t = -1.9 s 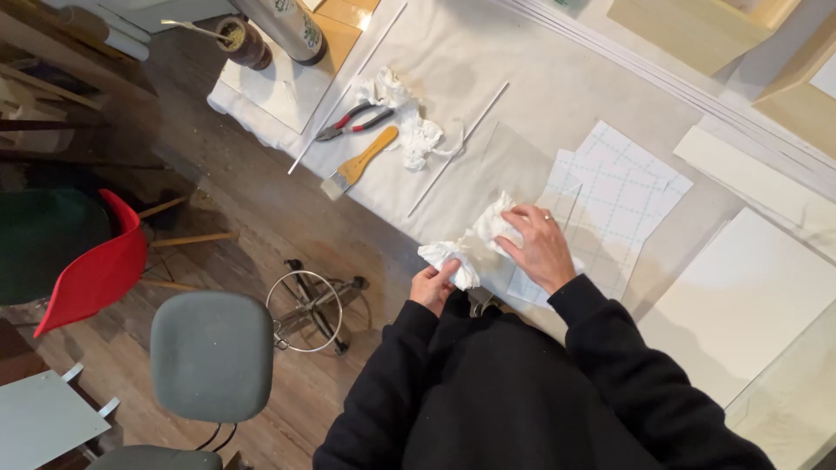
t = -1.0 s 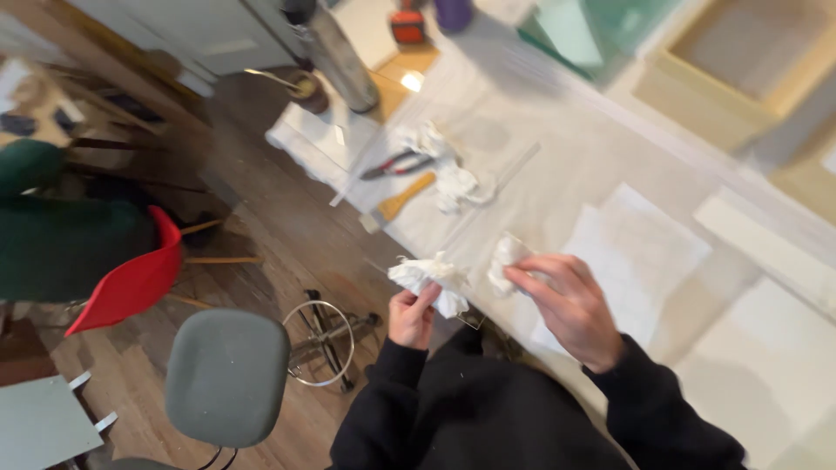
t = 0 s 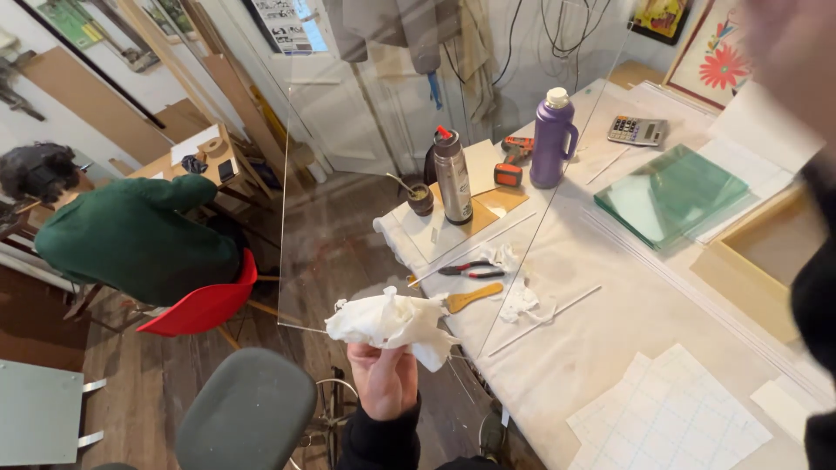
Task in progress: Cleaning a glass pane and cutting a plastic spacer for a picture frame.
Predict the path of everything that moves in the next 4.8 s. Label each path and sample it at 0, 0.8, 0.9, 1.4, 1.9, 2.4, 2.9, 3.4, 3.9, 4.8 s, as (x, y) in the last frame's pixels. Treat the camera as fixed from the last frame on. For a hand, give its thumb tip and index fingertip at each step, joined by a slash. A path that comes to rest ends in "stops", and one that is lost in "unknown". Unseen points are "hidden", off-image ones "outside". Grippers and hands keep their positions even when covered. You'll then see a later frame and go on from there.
clear glass pane: (438, 170) (429, 200) (433, 190) (449, 209) (482, 180) (472, 191) (475, 189) (472, 191) (472, 183) (444, 206)
crumpled white paper towel: (392, 326) (388, 332) (402, 339) (418, 354) (417, 339) (417, 336) (417, 341) (415, 339) (419, 335) (402, 344)
crumpled white paper towel: hidden (448, 296) (433, 284) (382, 256) (666, 99) (575, 191) (627, 158) (631, 151) (580, 199) (554, 226)
left hand: (399, 336)/(387, 310) (418, 346)/(405, 317) (422, 352)/(410, 321) (431, 361)/(421, 332) (422, 352)/(402, 322) (418, 348)/(410, 322) (416, 352)/(406, 316) (415, 355)/(407, 319) (414, 355)/(405, 320) (402, 358)/(398, 324)
right hand: (632, 145)/(601, 99) (477, 310)/(439, 287) (473, 310)/(436, 293) (438, 274)/(401, 250) (703, 107)/(715, 58) (592, 211)/(581, 179) (611, 213)/(622, 169) (616, 198)/(615, 158) (644, 191)/(606, 169) (575, 230)/(557, 187)

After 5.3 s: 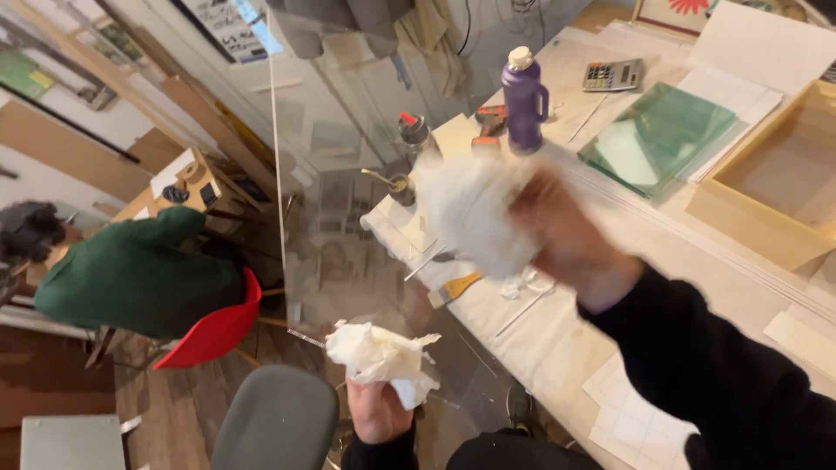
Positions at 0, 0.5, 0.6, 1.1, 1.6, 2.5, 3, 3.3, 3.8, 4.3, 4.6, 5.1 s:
clear glass pane: (392, 209) (387, 200) (385, 204) (371, 201) (368, 225) (387, 215) (391, 208) (406, 196) (421, 194) (422, 194) (431, 194) (437, 194)
crumpled white paper towel: (381, 356) (374, 352) (375, 355) (355, 342) (350, 347) (361, 352) (362, 349) (369, 347) (376, 345) (378, 343) (384, 341) (393, 340)
crumpled white paper towel: (477, 211) (498, 191) (487, 193) (520, 96) (460, 87) (469, 123) (464, 131) (489, 135) (428, 241) (405, 113) (347, 229) (368, 100)
left hand: (381, 370)/(373, 335) (373, 365)/(364, 334) (372, 367)/(362, 336) (365, 355)/(345, 333) (360, 362)/(342, 338) (370, 366)/(353, 338) (372, 362)/(358, 338) (375, 362)/(363, 339) (381, 355)/(374, 335) (391, 351)/(388, 336) (396, 349)/(391, 333) (407, 358)/(403, 340)
right hand: (521, 189)/(502, 161) (509, 212)/(506, 192) (541, 168)/(536, 150) (527, 191)/(489, 146) (508, 155)/(466, 123) (505, 178)/(469, 151) (502, 185)/(467, 160) (513, 178)/(483, 154) (465, 245)/(448, 219) (443, 178)/(412, 163) (387, 271)/(354, 244) (362, 268)/(318, 261)

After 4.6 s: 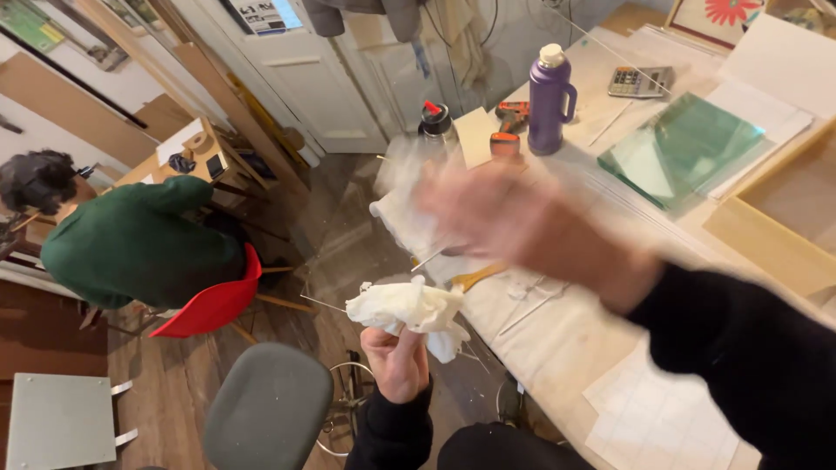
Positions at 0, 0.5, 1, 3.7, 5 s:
clear glass pane: (483, 170) (492, 171) (522, 197) (517, 243) (499, 262)
crumpled white paper towel: (409, 311) (420, 312) (421, 326) (376, 250) (319, 219)
crumpled white paper towel: (411, 189) (472, 51) hidden (786, 233) (634, 295)
left hand: (420, 322)/(417, 304) (431, 332)/(430, 313) (425, 339)/(429, 320) (379, 271)/(388, 264) (318, 235)/(337, 224)
right hand: (444, 241)/(419, 206) (422, 233)/(381, 217) unknown

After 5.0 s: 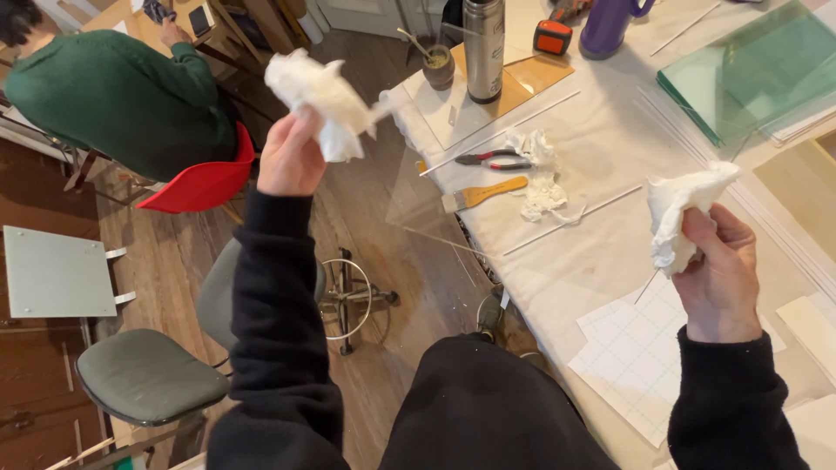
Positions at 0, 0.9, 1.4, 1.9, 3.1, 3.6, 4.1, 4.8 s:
clear glass pane: (536, 163) (591, 122) (657, 84) (651, 105) (626, 177) (594, 184) (583, 189) (589, 257)
crumpled white paper towel: (323, 101) (524, 199) (524, 144) (515, 157) (471, 219) (451, 224) (447, 238) (461, 269)
crumpled white paper towel: (684, 209) (677, 193) (683, 200) (592, 246) (584, 120) outside outside (605, 188)
left hand: (322, 120)/(345, 108) (498, 214)/(519, 190) (530, 163)/(538, 144) (518, 184)/(533, 163) (469, 244)/(485, 226) (447, 247)/(463, 234) (439, 266)/(456, 251) (457, 289)/(472, 277)
right hand: (691, 215)/(687, 197) (684, 199)/(682, 186) (705, 214)/(704, 200) (641, 271)/(613, 241) (650, 164)/(573, 162) outside/(731, 39) outside (646, 174)/(620, 155)

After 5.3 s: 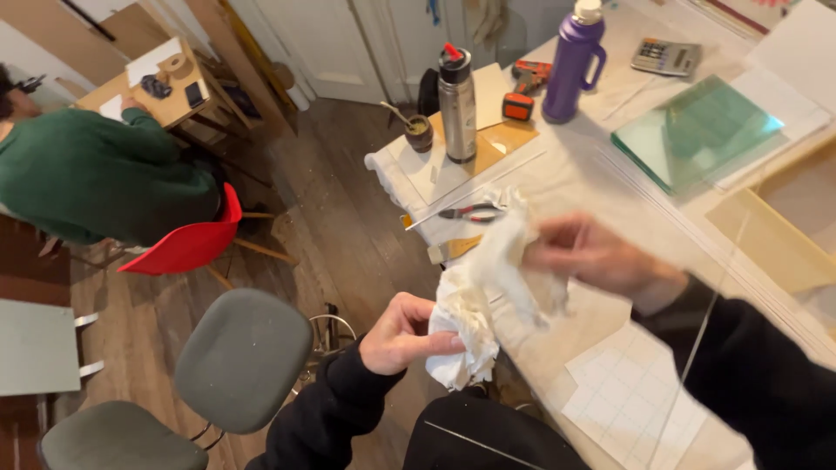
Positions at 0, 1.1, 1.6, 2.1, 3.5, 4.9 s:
clear glass pane: (575, 333) (544, 286) (535, 164) (610, 139) (575, 168) (414, 231)
crumpled white paper towel: (461, 329) (456, 305) (450, 238) (531, 211) (514, 226) (379, 268)
crumpled white paper towel: (516, 268) (599, 161) (789, 139) (520, 27) (584, 32) (585, 218)
left hand: (458, 343)/(472, 331) (451, 322)/(462, 312) (457, 262)/(467, 242) (541, 239)/(547, 220) (520, 248)/(528, 229) (379, 281)/(384, 272)
right hand: (550, 237)/(529, 219) (649, 174)/(629, 153) (816, 170)/(788, 150) (584, 86)/(581, 65) (634, 53)/(616, 30) (601, 216)/(625, 201)

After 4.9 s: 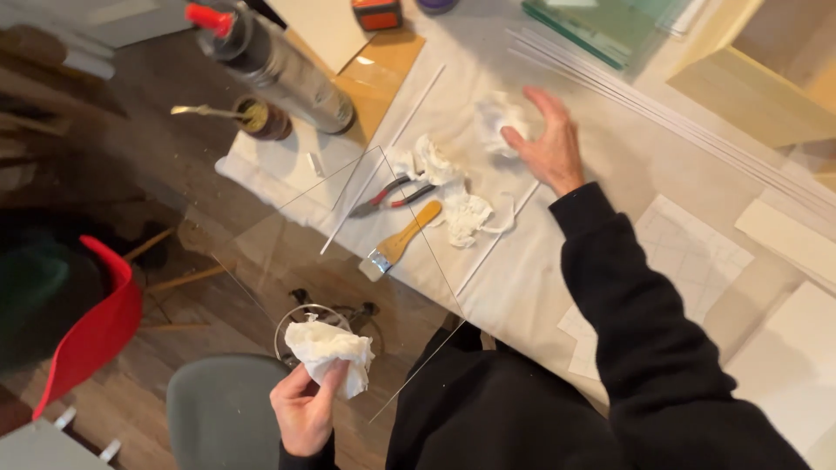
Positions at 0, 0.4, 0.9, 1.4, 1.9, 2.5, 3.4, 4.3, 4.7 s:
clear glass pane: (340, 281) (352, 274) (346, 273) (364, 286) (478, 328) (513, 300) (519, 280) (537, 294) (555, 303)
crumpled white paper towel: (332, 351) (323, 334) (323, 336) (344, 343) (441, 349) (498, 316) (511, 296) (530, 308) (559, 315)
light wooden picture frame: hidden hidden (806, 39) (760, 145) (697, 290) (666, 313) (663, 317) (662, 325) (661, 331)
left hand: (341, 365)/(340, 349) (341, 329)/(338, 312) (339, 332)/(336, 315) (354, 351)/(351, 333) (448, 361)/(445, 349) (501, 328)/(498, 317) (512, 312)/(507, 303) (534, 325)/(523, 314) (560, 331)/(542, 328)
right hand: (520, 125)/(536, 92) outside outside unknown

